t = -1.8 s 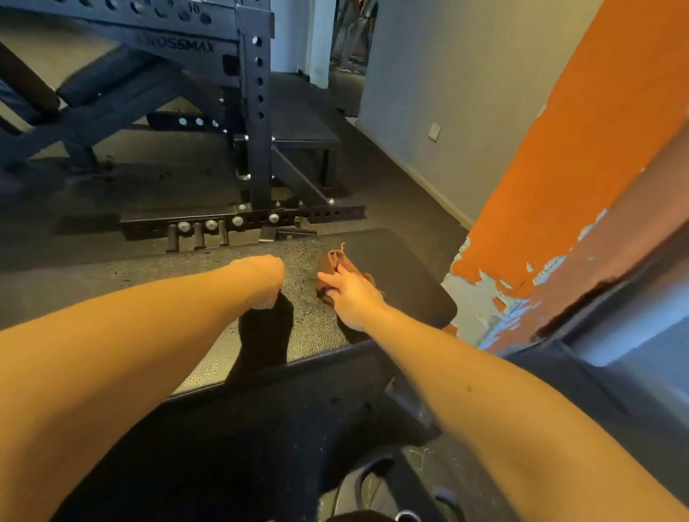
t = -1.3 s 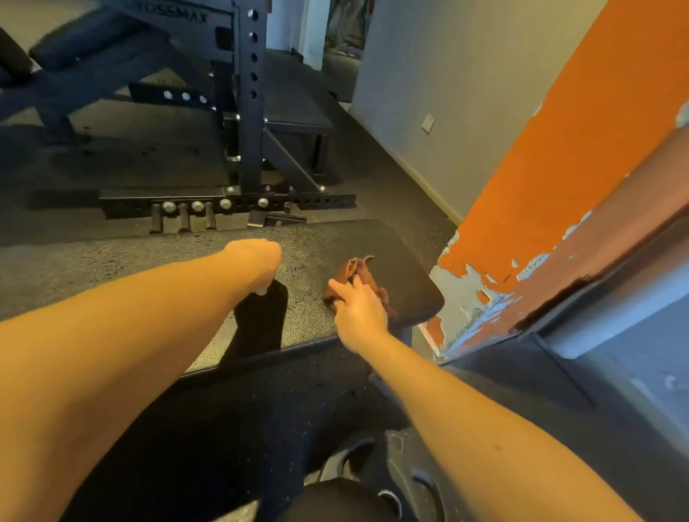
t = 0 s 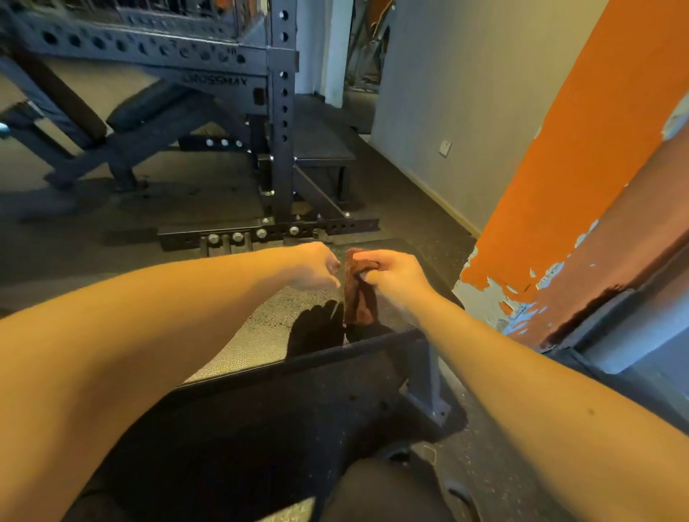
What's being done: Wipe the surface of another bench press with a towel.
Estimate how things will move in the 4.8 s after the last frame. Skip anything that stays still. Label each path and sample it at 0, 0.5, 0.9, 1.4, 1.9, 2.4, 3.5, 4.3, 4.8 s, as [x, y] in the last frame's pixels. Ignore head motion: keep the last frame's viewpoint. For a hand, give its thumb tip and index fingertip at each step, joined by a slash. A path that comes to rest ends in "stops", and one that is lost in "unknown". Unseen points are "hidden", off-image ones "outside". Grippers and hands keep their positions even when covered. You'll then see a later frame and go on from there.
small brown towel: [360, 288] [338, 283] [343, 277] [339, 317] [337, 311] [360, 306] [314, 310] [284, 306] [309, 285]
left hand: [341, 286]/[339, 261] [338, 276]/[331, 264] [332, 271]/[334, 262] [314, 314]/[319, 302] [285, 309]/[285, 304] [269, 314]/[265, 307] [243, 308]/[227, 286] [250, 307]/[225, 290] [248, 311]/[220, 289]
right hand: [366, 273]/[354, 258] [359, 261]/[357, 256] [368, 270]/[360, 260] [363, 317]/[358, 300] [311, 301]/[334, 302] [358, 326]/[352, 306] [298, 330]/[304, 308] [283, 329]/[277, 303] [298, 304]/[298, 287]

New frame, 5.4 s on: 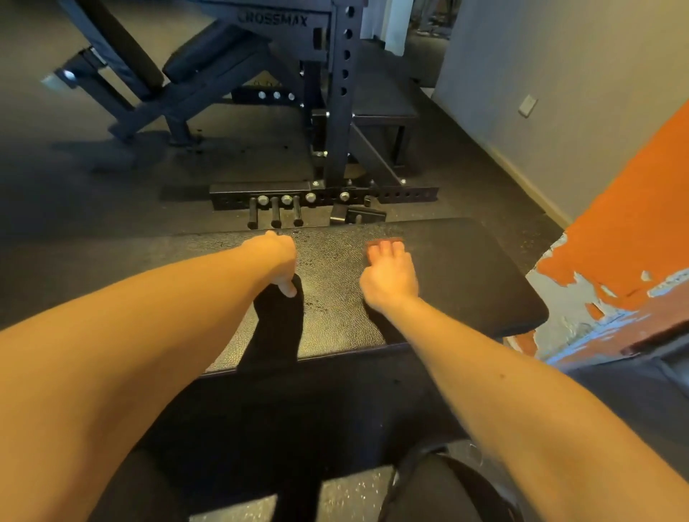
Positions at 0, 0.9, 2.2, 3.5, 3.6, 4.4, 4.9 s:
small brown towel: [384, 249] [338, 237] [345, 227] [383, 263] [362, 267] [323, 307] [374, 316]
left hand: [301, 291]/[275, 255] [299, 291]/[276, 252] [297, 290]/[273, 250] [285, 282]/[273, 270] [266, 278]/[260, 271] [262, 302]/[254, 297] [264, 317]/[248, 318]
right hand: [369, 271]/[371, 253] [348, 257]/[334, 234] [345, 251]/[334, 224] [373, 286]/[375, 264] [347, 294]/[349, 268] [309, 346]/[316, 300] [359, 356]/[364, 308]

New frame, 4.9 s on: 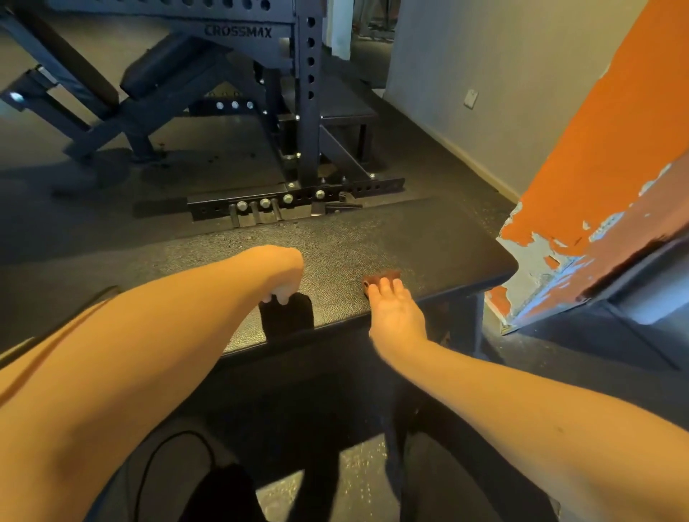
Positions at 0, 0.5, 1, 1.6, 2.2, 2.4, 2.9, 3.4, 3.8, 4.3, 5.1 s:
small brown towel: [381, 282] [294, 302] [275, 281] [279, 258] [306, 238] [265, 250] [287, 222] [337, 211] [235, 232] [355, 228] [322, 241]
left hand: [286, 296]/[271, 299] [248, 279]/[240, 278] [228, 272]/[226, 266] [234, 280]/[225, 268] [223, 269]/[224, 262] [224, 270]/[226, 263] [234, 275]/[212, 256] [234, 275]/[208, 260] [231, 275]/[205, 253] [234, 275]/[206, 255] [198, 266]/[197, 264]
right hand: [373, 318]/[371, 278] [307, 326]/[297, 304] [274, 304]/[269, 273] [273, 282]/[271, 260] [295, 262]/[296, 248] [273, 263]/[268, 247] [276, 241]/[280, 227] [329, 225]/[335, 212] [245, 251]/[236, 233] [332, 247]/[349, 230] [303, 267]/[312, 239]

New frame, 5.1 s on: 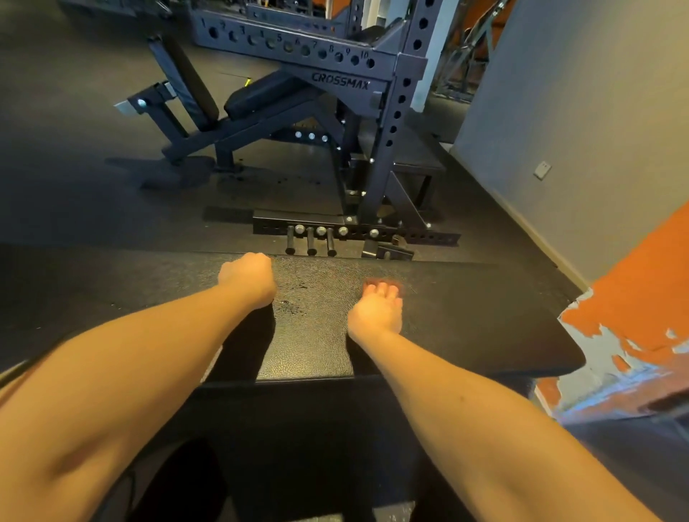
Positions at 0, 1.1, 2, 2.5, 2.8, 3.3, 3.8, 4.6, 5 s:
small brown towel: [382, 287] [347, 350] [364, 314] [368, 312] [378, 305] [372, 321] [364, 329] [340, 280] [317, 261]
left hand: [263, 286]/[262, 284] [343, 322]/[330, 303] [372, 289]/[385, 290] [370, 278]/[374, 286] [374, 282]/[371, 281] [353, 313]/[360, 306] [324, 307]/[335, 308] [236, 310]/[238, 309] [208, 288]/[211, 288]
right hand: [359, 310]/[372, 283] [371, 338]/[369, 327] [369, 318]/[371, 281] [386, 293]/[396, 298] [387, 284]/[398, 282] [389, 313]/[394, 306] [359, 336]/[371, 318] [321, 299]/[325, 281] [298, 276]/[304, 262]

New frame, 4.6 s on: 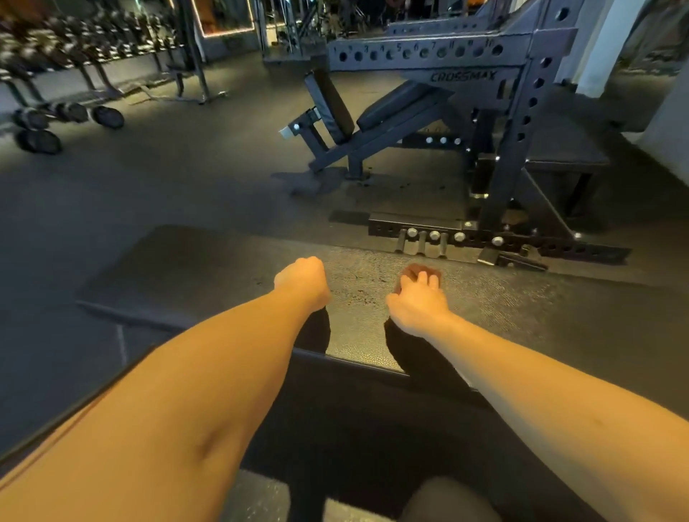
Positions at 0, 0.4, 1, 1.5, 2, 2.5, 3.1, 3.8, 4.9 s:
small brown towel: [419, 277] [402, 257] [410, 257] [324, 243] [360, 249] [326, 251] [335, 269] [320, 288] [416, 320]
left hand: [313, 289]/[316, 288] [298, 269]/[301, 269] [304, 267]/[298, 249] [300, 262]/[305, 247] [297, 263]/[294, 250] [289, 268]/[283, 256] [282, 267]/[280, 262] [296, 290]/[292, 284] [282, 311]/[281, 307]
right hand: [394, 292]/[405, 277] [379, 269]/[391, 258] [397, 267]/[411, 260] [307, 259]/[316, 245] [364, 269]/[366, 244] [335, 265]/[334, 246] [334, 287]/[337, 262] [320, 309]/[321, 280] [422, 341]/[420, 311]

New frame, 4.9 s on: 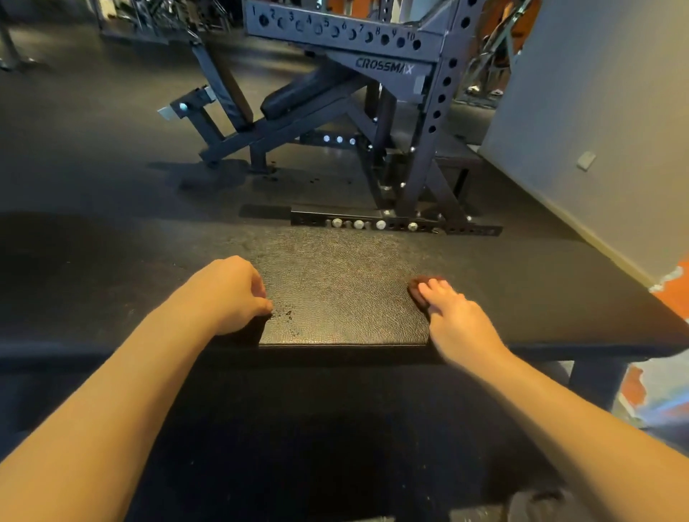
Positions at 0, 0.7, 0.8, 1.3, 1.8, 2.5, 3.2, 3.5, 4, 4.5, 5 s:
small brown towel: [424, 291] [447, 313] [458, 314] [300, 314] [336, 302] [346, 268] [307, 246] [246, 292] [256, 221] [227, 286] [221, 265]
left hand: [273, 303]/[265, 300] [284, 314]/[278, 305] [272, 307]/[279, 307] [251, 315]/[257, 313] [224, 303]/[224, 303] [212, 294]/[212, 294] [189, 289]/[186, 287] [191, 283]/[185, 272] [191, 281]/[180, 278] [183, 275]/[172, 271] [176, 276]/[164, 279]
right hand: [438, 310]/[424, 281] [459, 341]/[448, 311] [467, 343]/[458, 311] [298, 352]/[286, 297] [343, 324]/[331, 288] [357, 284]/[345, 260] [323, 268]/[310, 246] [267, 315]/[248, 291] [266, 232]/[259, 231] [252, 294]/[225, 269] [247, 280]/[221, 256]

